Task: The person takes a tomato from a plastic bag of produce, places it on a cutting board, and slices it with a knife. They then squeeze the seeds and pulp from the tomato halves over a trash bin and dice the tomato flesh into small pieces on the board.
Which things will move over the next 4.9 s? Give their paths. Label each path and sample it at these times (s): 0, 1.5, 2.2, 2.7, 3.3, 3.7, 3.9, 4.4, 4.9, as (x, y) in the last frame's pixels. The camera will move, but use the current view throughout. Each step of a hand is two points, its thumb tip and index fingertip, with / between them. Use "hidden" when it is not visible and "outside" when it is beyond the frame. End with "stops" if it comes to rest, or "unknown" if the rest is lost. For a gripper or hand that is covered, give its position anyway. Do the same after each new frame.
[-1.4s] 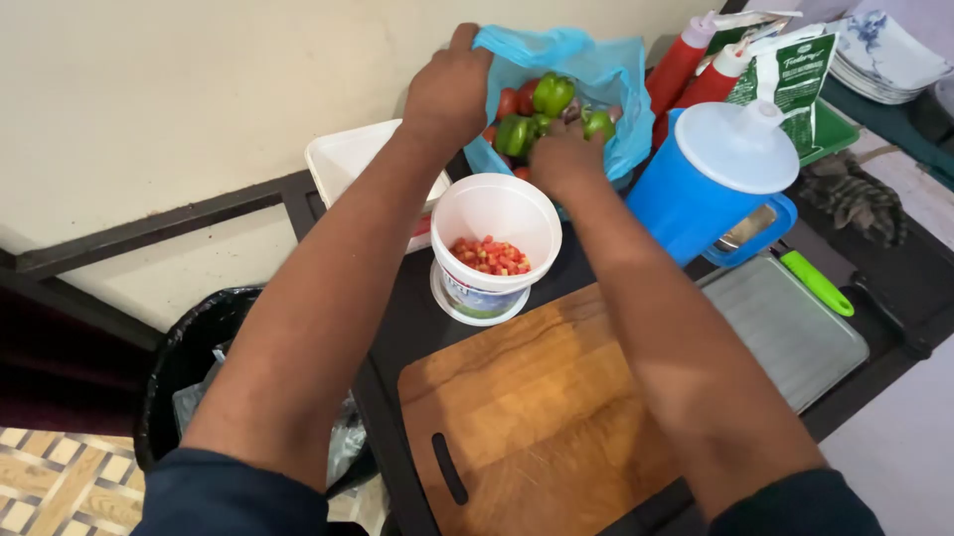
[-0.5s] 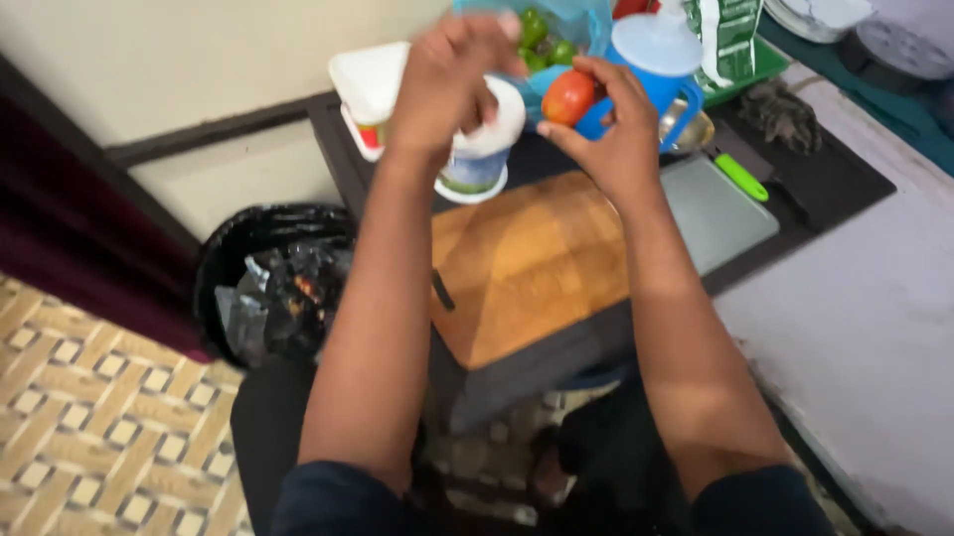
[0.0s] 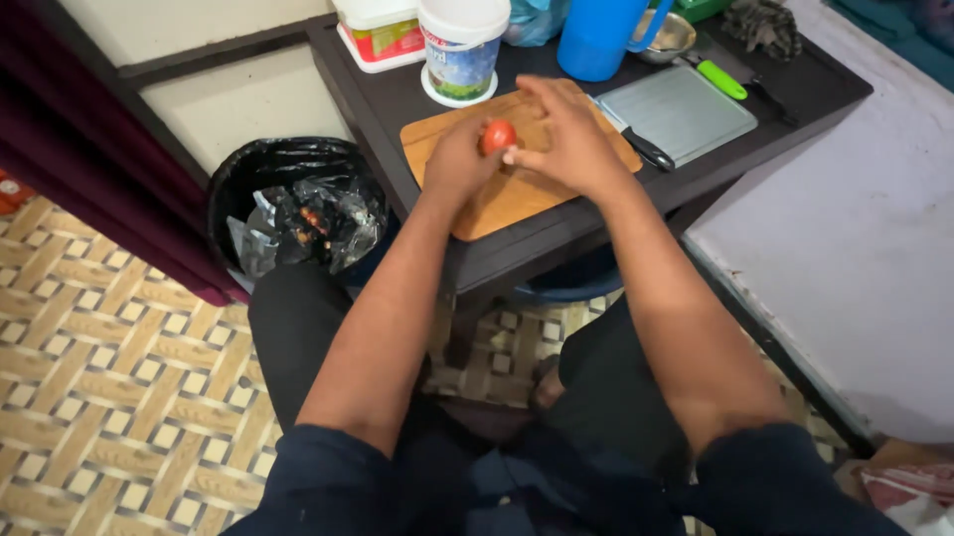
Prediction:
red tomato: (496, 138) (497, 142) (502, 145) (505, 139) (516, 136) (516, 140) (515, 137) (521, 148) (523, 126)
black-handled knife: (634, 138) (634, 138) (634, 138) (639, 135) (591, 118) (570, 123) (567, 120) (580, 134) (583, 134)
left hand: (507, 151)/(490, 118) (513, 160)/(492, 128) (515, 154)/(495, 126) (519, 147)/(498, 128) (535, 146)/(510, 124) (533, 149)/(509, 126) (533, 148)/(509, 127) (537, 160)/(517, 140) (535, 140)/(524, 104)
right hand: (508, 161)/(519, 80) (694, 109)/(713, 71) (615, 162)/(632, 119) (648, 179)/(656, 155) (602, 129)/(599, 110) (576, 134)/(580, 123) (573, 133)/(576, 123) (585, 147)/(589, 146) (589, 153)/(587, 155)

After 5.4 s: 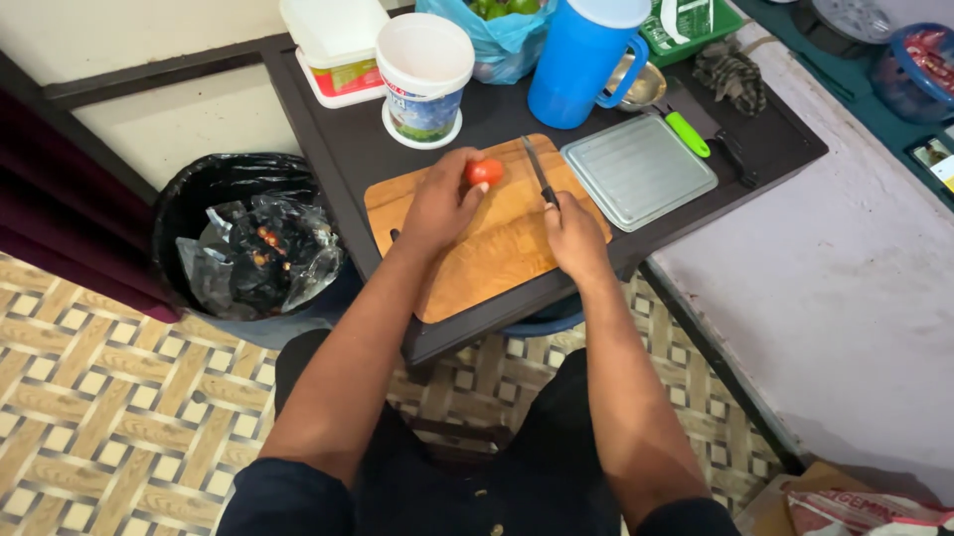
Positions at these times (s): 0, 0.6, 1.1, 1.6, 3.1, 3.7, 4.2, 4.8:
black-handled knife: (543, 183) (513, 199) (516, 198) (516, 197) (519, 186) (518, 199) (502, 187) (503, 193)
right hand: (549, 206)/(552, 202) (519, 222)/(521, 200) (522, 221)/(524, 199) (522, 218)/(524, 197) (528, 213)/(538, 182) (528, 224)/(529, 199) (510, 218)/(515, 188) (507, 224)/(512, 203)

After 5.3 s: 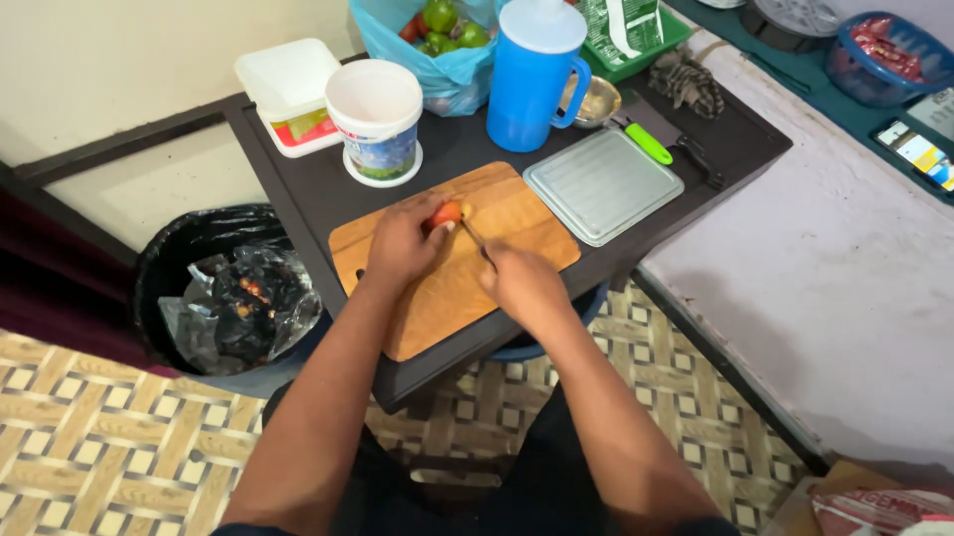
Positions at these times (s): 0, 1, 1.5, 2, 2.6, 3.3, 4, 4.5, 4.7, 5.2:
red tomato: (444, 214) (423, 227) (347, 206) (225, 275) (393, 253) (411, 259) (405, 258) (409, 261) stops
black-handled knife: (479, 243) (474, 196) (447, 210) (240, 189) (472, 292) (471, 287) (462, 281) (468, 282) (465, 281) (474, 280)
left hand: (447, 228)/(446, 197) (415, 247)/(429, 211) (359, 221)/(334, 191) (252, 296)/(200, 255) (393, 275)/(391, 230) (408, 278)/(411, 236) (429, 282)/(396, 241) (427, 283)/(397, 248) (429, 281)/(395, 249) (427, 283)/(411, 240)
right hand: (487, 268)/(489, 255) (472, 226)/(484, 217) (446, 245)/(458, 246) (257, 229)/(255, 201) (484, 317)/(484, 286) (482, 307)/(481, 282) (471, 299)/(471, 279) (483, 300)/(481, 280) (477, 301)/(477, 279) (488, 298)/(489, 277)

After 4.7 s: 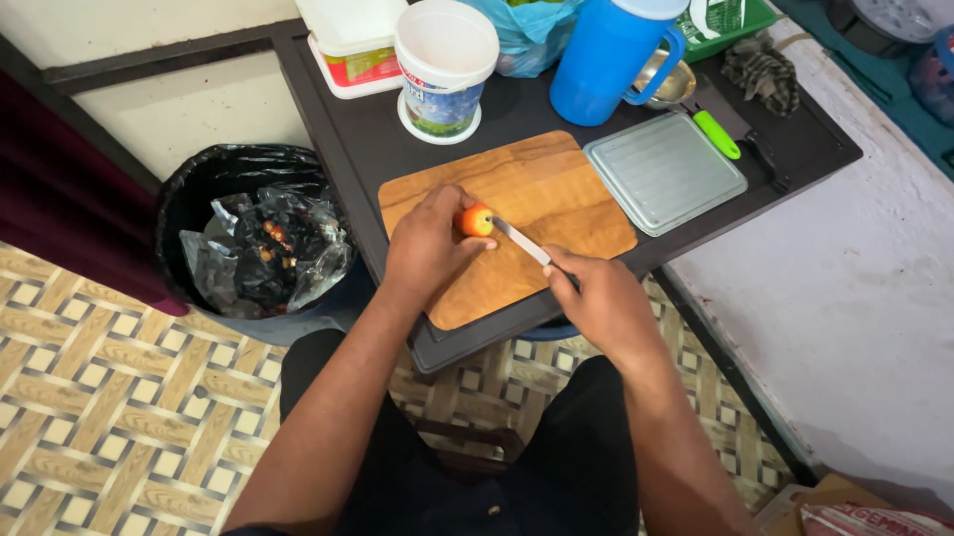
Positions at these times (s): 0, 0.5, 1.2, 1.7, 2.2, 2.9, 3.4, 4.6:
black-handled knife: (535, 250) (539, 250) (516, 254) (511, 259) (508, 265) (537, 249) (492, 196) (552, 203)
left hand: (495, 245)/(466, 207) (494, 247)/(484, 200) (502, 252)/(466, 210) (491, 243)/(461, 215) (491, 238)/(461, 215) (498, 251)/(465, 210) (479, 238)/(464, 207) (503, 258)/(479, 209)
right hand: (546, 272)/(547, 249) (554, 270)/(554, 249) (529, 281)/(519, 258) (526, 283)/(513, 264) (521, 291)/(510, 268) (545, 280)/(528, 266) (474, 244)/(488, 230) (517, 245)/(519, 244)

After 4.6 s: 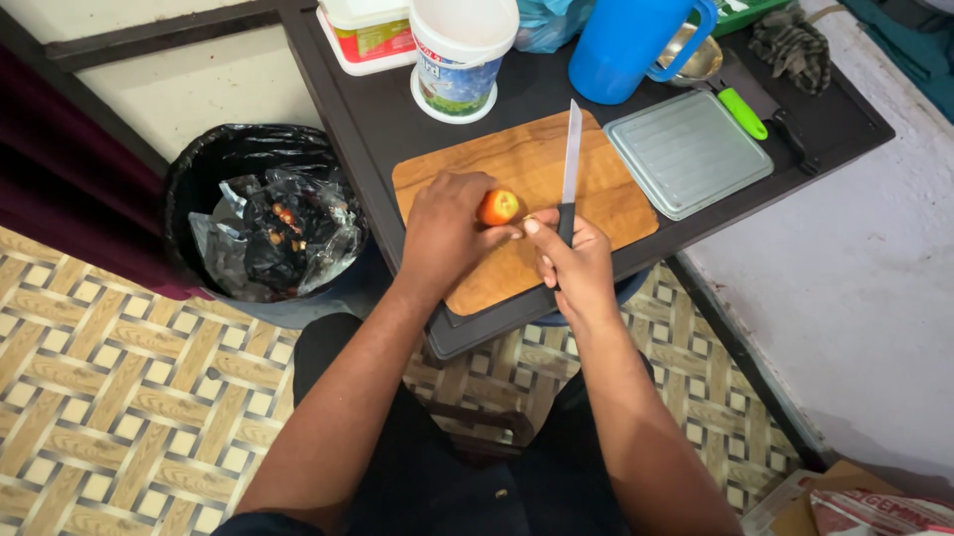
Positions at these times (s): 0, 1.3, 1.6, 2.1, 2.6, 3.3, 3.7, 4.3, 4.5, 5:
red tomato: (498, 207) (500, 80) (500, 80) (500, 80) (500, 80) (560, 76) (586, 75) (572, 157) (560, 169) (535, 175)
black-handled knife: (569, 182) (586, 161) (574, 159) (312, 102) (501, 138) (674, 255) (742, 292) (608, 254) (621, 276) (584, 225)
small tomato core piece: hidden (532, 247) (519, 248) (307, 147) hidden hidden hidden hidden hidden hidden
left hand: (518, 238)/(494, 187) (528, 262)/(519, 232) (514, 265)/(500, 233) (298, 169)/(285, 149) (299, 161)/(291, 149) (545, 95)/(533, 62) (575, 98)/(574, 58) (529, 211)/(533, 139) (528, 215)/(540, 147) (535, 206)/(527, 148)
right hand: (532, 225)/(534, 224) (558, 247)/(540, 256) (544, 253)/(528, 254) (320, 152)/(350, 182) (504, 157)/(484, 162) (674, 282)/(685, 252) (738, 315)/(749, 280) (630, 286)/(623, 268) (641, 306)/(633, 285) (588, 267)/(596, 241)

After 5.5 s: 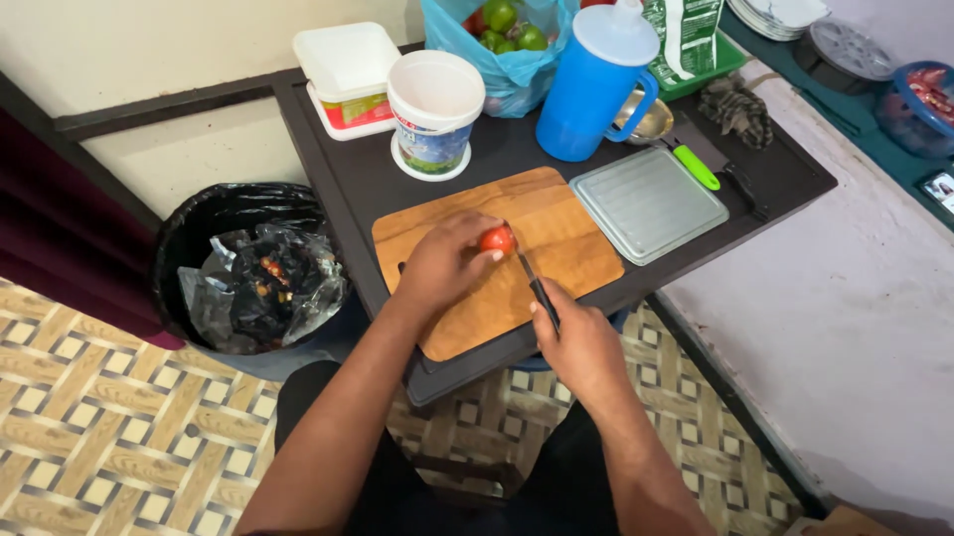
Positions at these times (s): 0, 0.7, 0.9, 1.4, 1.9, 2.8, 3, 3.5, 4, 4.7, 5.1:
black-handled knife: (532, 275) (510, 254) (520, 273) (517, 284) (521, 297) (529, 288) (545, 286) (531, 280) (517, 275) (509, 267) (505, 260)
left hand: (498, 258)/(498, 223) (498, 260)/(496, 226) (500, 259)/(494, 226) (495, 256)/(493, 225) (505, 262)/(494, 221) (474, 246)/(488, 220) (468, 242)/(489, 218) (491, 248)/(485, 218) (488, 249)/(475, 207) (485, 244)/(478, 215) (485, 245)/(478, 214)
right hand: (533, 305)/(538, 278) (513, 277)/(518, 262) (522, 296)/(529, 274) (521, 310)/(527, 290) (530, 335)/(536, 310) (539, 319)/(540, 297) (549, 318)/(544, 306) (531, 312)/(541, 277) (516, 303)/(526, 270) (509, 295)/(514, 270) (506, 286)/(514, 262)

